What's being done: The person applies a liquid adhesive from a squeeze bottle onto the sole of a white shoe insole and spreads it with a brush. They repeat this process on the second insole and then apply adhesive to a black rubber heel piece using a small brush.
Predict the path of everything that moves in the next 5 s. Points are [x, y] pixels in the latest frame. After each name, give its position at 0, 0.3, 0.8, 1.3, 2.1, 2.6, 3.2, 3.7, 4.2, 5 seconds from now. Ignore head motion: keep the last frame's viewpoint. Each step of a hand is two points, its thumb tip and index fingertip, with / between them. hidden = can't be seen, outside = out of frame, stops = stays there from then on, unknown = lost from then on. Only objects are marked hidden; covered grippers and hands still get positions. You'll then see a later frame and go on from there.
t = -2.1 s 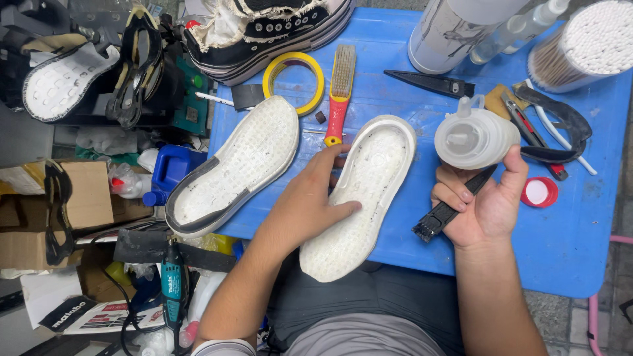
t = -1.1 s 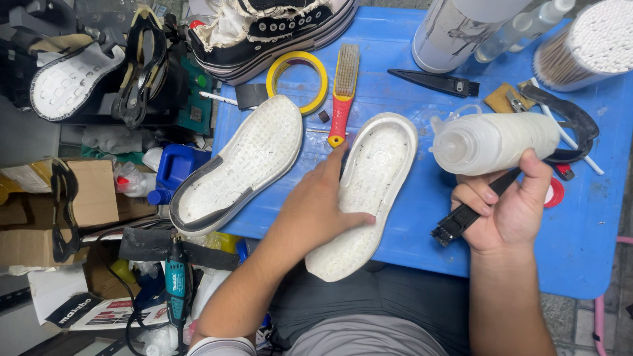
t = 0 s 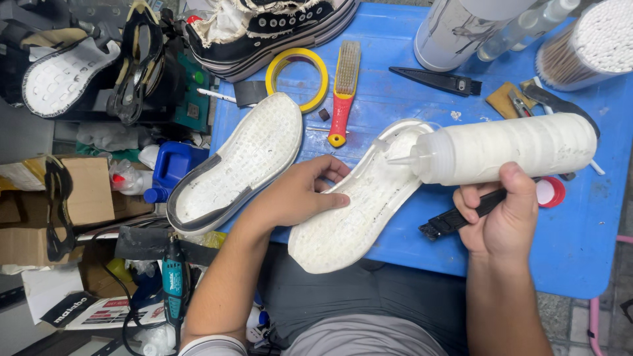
all-white shoe sole: [362, 199] [358, 198] [358, 199] [357, 200] [360, 197] [356, 197] [350, 203] [354, 208] [356, 206] [357, 204]
translucent glue squeeze bottle: [504, 149] [499, 151] [476, 149] [476, 149] [521, 141] [506, 136] [483, 114] stops
small black glue brush: [473, 212] [475, 207] [465, 202] [462, 204] [494, 212] [481, 213] [461, 233] [430, 187] [409, 179] [434, 167]
left hand: [345, 203]/[348, 175] [346, 200]/[352, 178] [347, 201]/[354, 180] [346, 202]/[354, 182] [337, 189]/[343, 174] [328, 183]/[333, 172] [333, 185]/[339, 177] [345, 193]/[340, 176] stops
right hand: [514, 164]/[487, 160] [483, 168]/[478, 159] [457, 168]/[466, 155] [459, 168]/[464, 157] [555, 148]/[496, 144] [537, 136]/[462, 145] [506, 180]/[468, 183] [443, 192]/[429, 176] [390, 190]/[391, 170] [417, 169]/[435, 155]

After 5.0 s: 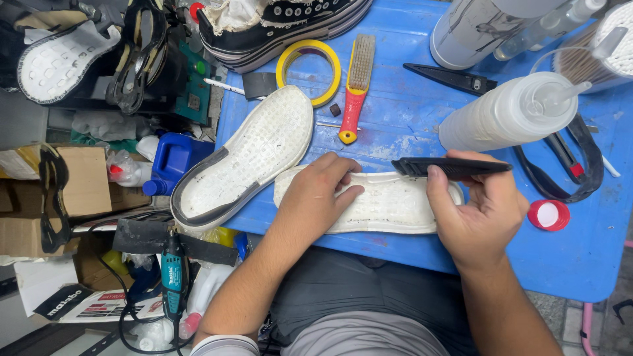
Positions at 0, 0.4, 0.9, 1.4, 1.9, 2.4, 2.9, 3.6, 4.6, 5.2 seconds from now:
all-white shoe sole: [368, 202] [368, 201] [362, 196] [359, 185] [356, 181] [368, 186] stops
translucent glue squeeze bottle: [505, 114] [505, 114] [505, 114] [505, 114] [519, 130] [558, 137] [543, 135] [536, 137] [528, 153] [514, 164]
small black glue brush: [452, 167] [516, 202] [527, 209] [464, 190] [503, 186] [557, 187] [536, 182] [534, 183] [530, 196] [523, 207]
left hand: [359, 192]/[357, 171] [357, 190]/[350, 172] [348, 192]/[337, 175] [337, 192]/[331, 159] [336, 180]/[328, 162] [352, 186]/[339, 179] stops
right hand: [434, 169]/[455, 155] [522, 199]/[527, 195] [548, 197]/[527, 198] [541, 137]/[435, 131] [569, 144]/[522, 125] [572, 152]/[558, 136] [528, 143]/[548, 126] [520, 144]/[538, 129] [512, 160]/[530, 144] [501, 174]/[517, 158]

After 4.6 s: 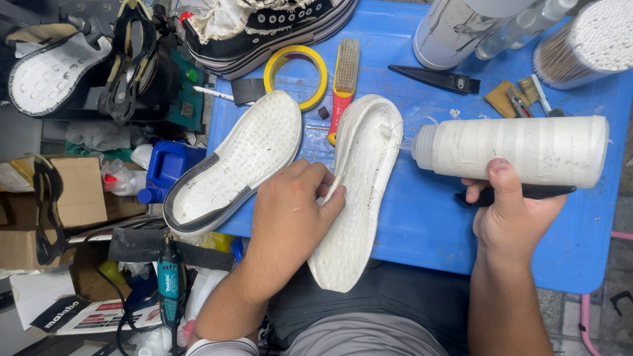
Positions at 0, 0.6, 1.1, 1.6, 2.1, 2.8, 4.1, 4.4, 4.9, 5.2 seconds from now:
all-white shoe sole: [356, 192] [355, 191] [355, 192] [356, 194] [356, 194] [341, 204] [351, 221] [357, 225] stops
translucent glue squeeze bottle: [511, 151] [499, 163] [491, 174] [494, 183] [486, 173] [506, 133] [518, 116] stops
small black glue brush: [516, 194] [511, 205] [508, 214] [506, 224] [482, 214] [466, 187] [454, 190] [454, 181] [450, 183] [451, 186]
left hand: [342, 191]/[327, 186] [341, 192]/[328, 187] [341, 192]/[328, 187] [342, 194]/[328, 188] [341, 195]/[328, 190] [326, 191]/[315, 183] [348, 218]/[333, 209] [354, 221]/[338, 215] stops
right hand: [497, 158]/[515, 142] [487, 173]/[503, 156] [479, 188]/[496, 171] [485, 196]/[499, 178] [517, 180]/[482, 165] [528, 135]/[457, 131] [434, 181]/[453, 175] [436, 169]/[452, 170] stops

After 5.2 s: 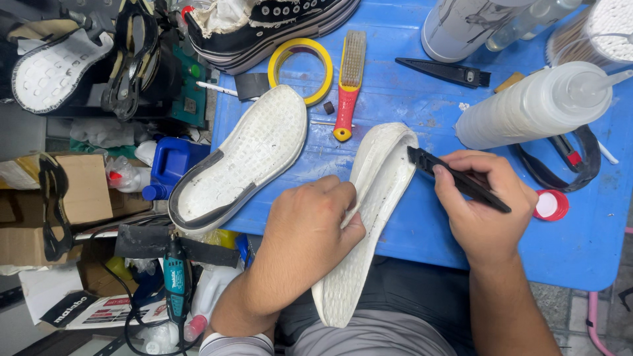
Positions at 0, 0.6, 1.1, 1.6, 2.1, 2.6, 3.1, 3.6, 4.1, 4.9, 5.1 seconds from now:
all-white shoe sole: [364, 222] [367, 212] [365, 214] [367, 215] [372, 218] [386, 215] [388, 206] stops
small black glue brush: [459, 180] [471, 178] [450, 168] [460, 185] [450, 180] [463, 184] [471, 183] [462, 188] [457, 208] stops
left hand: [359, 218]/[345, 210] [362, 214]/[347, 205] [357, 216]/[344, 208] [358, 216]/[345, 210] [364, 224]/[348, 220] [378, 224]/[362, 221] [380, 216]/[364, 216] [380, 216]/[362, 216] stops
right hand: [439, 165]/[457, 165] [455, 165]/[471, 166] [435, 157]/[446, 156] [446, 169]/[452, 170] [440, 168]/[447, 170] [449, 170]/[459, 170] [453, 168]/[461, 164] [445, 176]/[452, 172] [439, 194]/[449, 193] [439, 199]/[452, 196] [438, 200]/[452, 195]

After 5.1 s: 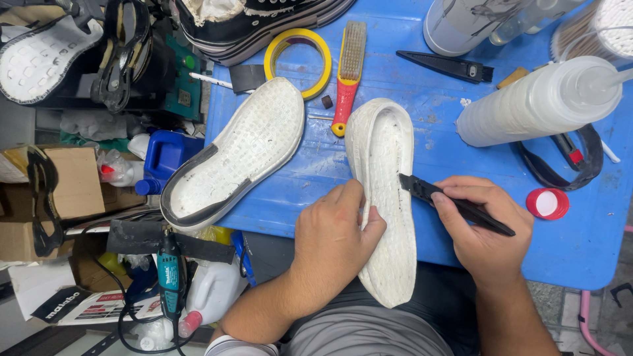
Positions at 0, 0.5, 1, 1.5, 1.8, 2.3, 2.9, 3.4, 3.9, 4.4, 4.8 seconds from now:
all-white shoe sole: [384, 202] [381, 198] [374, 201] [376, 206] [369, 212] [367, 215] [353, 194] [354, 196] [364, 195] [367, 185] [368, 186]
small black glue brush: [456, 206] [455, 177] [438, 137] [435, 140] [444, 139] [439, 139] [511, 180] [497, 172] [490, 185] [491, 202] [495, 202]
left hand: [376, 211]/[357, 207] [369, 208]/[352, 203] [356, 205]/[344, 198] [358, 204]/[348, 197] [349, 203]/[342, 192] [348, 203]/[341, 193] [328, 193]/[323, 181] [333, 194]/[327, 184] [341, 197]/[331, 189] [346, 195]/[332, 182] [343, 204]/[332, 186]
right hand: [438, 194]/[452, 190] [435, 168]/[458, 162] [416, 133]/[439, 130] [412, 133]/[437, 133] [421, 132]/[446, 134] [421, 132]/[444, 136] [511, 168]/[521, 169] [489, 159]/[499, 162] [489, 178]/[499, 176] [501, 211]/[511, 204] [492, 214]/[516, 202]

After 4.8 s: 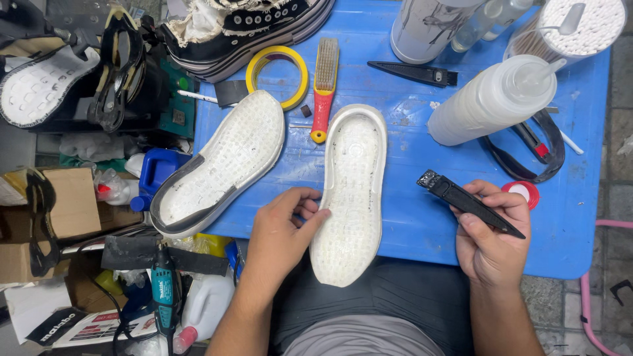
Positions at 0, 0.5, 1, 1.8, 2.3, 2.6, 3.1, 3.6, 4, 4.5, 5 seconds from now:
all-white shoe sole: [350, 195] [351, 194] [354, 198] [355, 201] [354, 203] [354, 205] [340, 205] stops
translucent glue squeeze bottle: [492, 101] [492, 101] [492, 101] [492, 101] [492, 101] [492, 101] [492, 101] [491, 107] [478, 136] [492, 134] [490, 129]
small black glue brush: [470, 205] [446, 230] [433, 202] [454, 197] [456, 182] [454, 175] [510, 213] [456, 173] [489, 181] [504, 180] [504, 175]
left hand: [326, 213]/[316, 197] [393, 261]/[387, 225] [342, 206]/[322, 196] [344, 211]/[323, 201] [344, 214]/[324, 201] [343, 217]/[325, 204] [328, 210]/[314, 192] [315, 214]/[315, 190] [318, 204]/[319, 185] [318, 211]/[316, 193] [318, 211]/[316, 193]
right hand: [468, 217]/[489, 204] [446, 239]/[465, 230] [439, 197]/[442, 199] [455, 191]/[459, 195] [456, 176]/[462, 182] [456, 168]/[462, 174] [509, 199]/[505, 201] [512, 122]/[427, 116] [534, 148]/[493, 134] [515, 147]/[500, 138] [513, 136]/[503, 129]

